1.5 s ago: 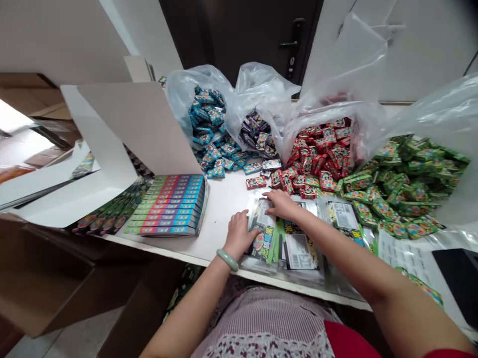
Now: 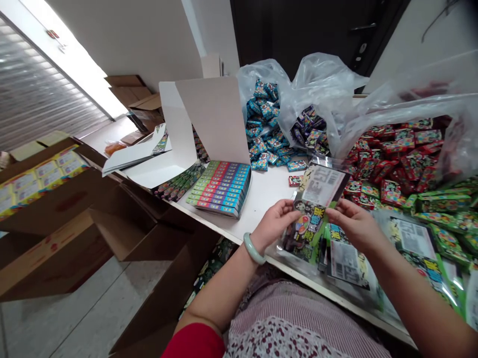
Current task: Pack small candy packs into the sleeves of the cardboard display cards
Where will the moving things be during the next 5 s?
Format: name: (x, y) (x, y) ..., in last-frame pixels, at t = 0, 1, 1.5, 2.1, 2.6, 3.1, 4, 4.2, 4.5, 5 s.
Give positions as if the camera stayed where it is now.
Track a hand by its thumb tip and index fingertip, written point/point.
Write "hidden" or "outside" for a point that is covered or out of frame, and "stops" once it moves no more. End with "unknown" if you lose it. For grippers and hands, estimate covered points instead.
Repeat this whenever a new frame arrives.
black and green printed card sleeve: (314, 211) (321, 259) (322, 266) (321, 261) (322, 264) (323, 265) (328, 255) stops
left hand: (303, 214)/(302, 207) (316, 242)/(309, 208) (316, 228)/(313, 219) (317, 219)/(319, 217) (329, 221)/(321, 223) (328, 220)/(322, 226) (311, 222)/(312, 220) (314, 224)/(315, 214) (320, 224)/(317, 222) (323, 224)/(319, 226)
right hand: (323, 213)/(322, 211) (344, 240)/(344, 216) (346, 239)/(339, 227) (341, 223)/(340, 219) (340, 228)/(339, 227) (343, 228)/(338, 228) (344, 227)/(343, 223) (342, 227)/(342, 223) (337, 227)/(341, 228) (340, 229)/(343, 232)

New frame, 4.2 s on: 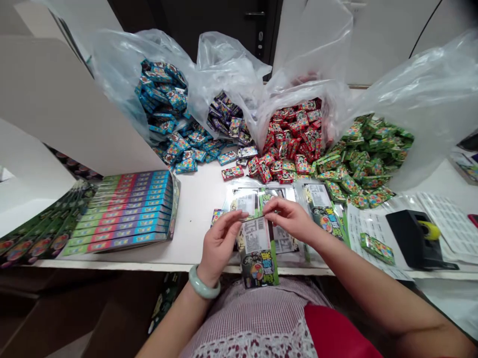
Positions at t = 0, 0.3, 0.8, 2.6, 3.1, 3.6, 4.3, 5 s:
black and green printed card sleeve: (258, 252) (257, 251) (256, 254) hidden hidden (273, 243) (261, 251) (266, 249)
left hand: (240, 224)/(240, 212) (245, 222)/(243, 220) (248, 221)/(245, 224) unknown
right hand: (266, 216)/(265, 211) (261, 218)/(265, 217) (262, 220)/(266, 221) (369, 204)/(363, 200) (359, 211)/(357, 203) (378, 208)/(374, 209) (259, 216)/(260, 218) (251, 221)/(256, 221)

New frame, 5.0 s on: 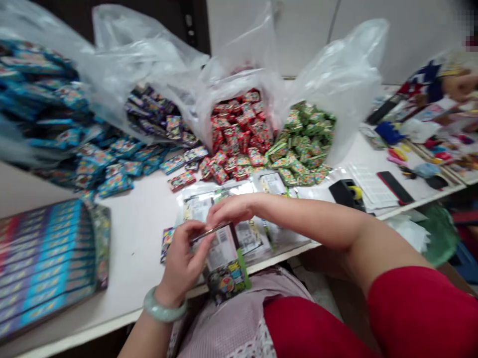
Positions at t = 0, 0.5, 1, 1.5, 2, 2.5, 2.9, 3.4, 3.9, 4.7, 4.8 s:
black and green printed card sleeve: (224, 263) (198, 233) (203, 216) (219, 216) (216, 213) (211, 216) (221, 220) (213, 218) (218, 226) (209, 222) (201, 220)
green candy pack: hidden (294, 156) (288, 158) (260, 190) (260, 198) (248, 212) (246, 210) (242, 206) (245, 217) (229, 207) hidden
left hand: (212, 235)/(205, 225) (165, 211)/(157, 205) (180, 230)/(165, 221) (215, 234)/(213, 201) (211, 231)/(210, 196) (205, 235)/(203, 196) (218, 245)/(215, 204) (212, 243)/(207, 201) (213, 247)/(209, 207) (211, 242)/(201, 206) (205, 240)/(192, 205)
right hand: (204, 236)/(209, 234) (288, 157)/(296, 154) (294, 152)/(292, 150) (269, 190)/(274, 190) (270, 212)/(250, 188) (256, 226)/(235, 201) (254, 223)/(234, 198) (250, 222)/(232, 194) (250, 237)/(235, 207) (229, 224)/(225, 213) (239, 189)/(232, 184)

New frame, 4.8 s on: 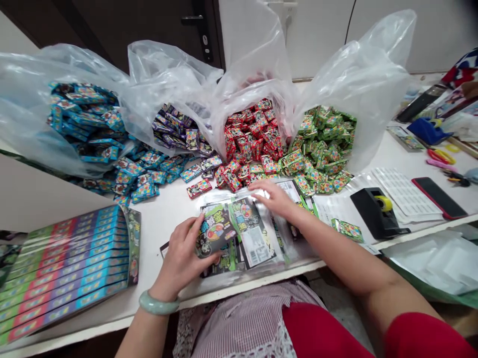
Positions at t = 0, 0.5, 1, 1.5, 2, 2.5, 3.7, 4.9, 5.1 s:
black and green printed card sleeve: (214, 229) (200, 228) (202, 231) (202, 234) (208, 239) (218, 239) (181, 239) (203, 238) (205, 243)
red candy pack: hidden (254, 173) (261, 203) (256, 217) (253, 224) (245, 224) hidden hidden hidden
purple candy pack: (211, 163) (211, 163) (211, 163) (211, 163) (211, 163) (211, 163) (199, 166) (224, 225) (224, 232)
left hand: (218, 248)/(206, 214) (209, 245)/(189, 212) (211, 247)/(193, 214) (209, 251)/(193, 218) (211, 260)/(202, 222) (219, 261)/(211, 223) (187, 257)/(166, 228) (205, 256)/(193, 223) (209, 263)/(196, 225)
right hand: (250, 198)/(244, 193) (260, 180)/(255, 176) (266, 192)/(259, 190) (265, 231)/(269, 215) (269, 234)/(241, 223) (253, 243)/(230, 223) (204, 165)/(198, 163) (240, 236)/(215, 219) (238, 242)/(210, 224)

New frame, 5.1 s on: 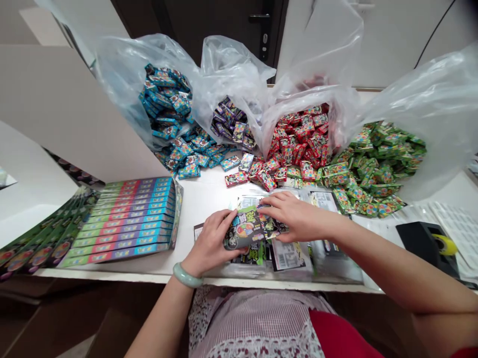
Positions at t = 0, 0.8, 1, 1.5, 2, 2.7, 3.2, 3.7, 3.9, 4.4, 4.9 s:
black and green printed card sleeve: (243, 229) (219, 223) (212, 222) (218, 222) (242, 227) (253, 229) (251, 225) (256, 223) (262, 223) (279, 268) (277, 265)
blue candy pack: (230, 162) (226, 164) (226, 163) (269, 190) (288, 213) (275, 220) (276, 214) (276, 212) (277, 215) hidden hidden
left hand: (243, 248)/(239, 210) (222, 241)/(208, 206) (216, 240)/(201, 207) (224, 238)/(211, 205) (243, 244)/(237, 210) (250, 250)/(248, 212) (249, 249)/(245, 210) (254, 244)/(245, 208) (262, 245)/(252, 210) (271, 260)/(257, 228) (267, 261)/(259, 230)
right hand: (277, 237)/(254, 212) (228, 164)/(225, 160) (230, 167)/(223, 160) (273, 188)/(270, 183) (301, 228)/(280, 200) (283, 239)/(265, 207) (279, 234)/(269, 199) (273, 242)/(271, 197) (276, 226)/(271, 205) (282, 246)/(274, 236) (292, 243)/(295, 226)

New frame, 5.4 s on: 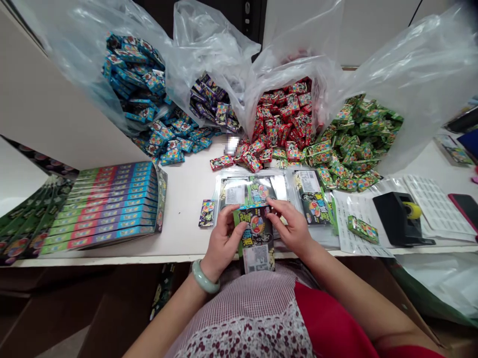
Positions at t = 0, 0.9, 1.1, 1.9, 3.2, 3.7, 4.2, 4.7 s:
left hand: (243, 224)/(239, 208) (245, 210)/(241, 209) (243, 210)/(239, 210) (243, 212)/(239, 215) (240, 216)/(246, 210) unknown
right hand: (271, 219)/(265, 203) (258, 210)/(263, 208) (255, 209)/(262, 211) (259, 210)/(261, 215) (275, 211)/(270, 206) (360, 194)/(356, 190) (373, 193)/(371, 196) (264, 205)/(267, 207)

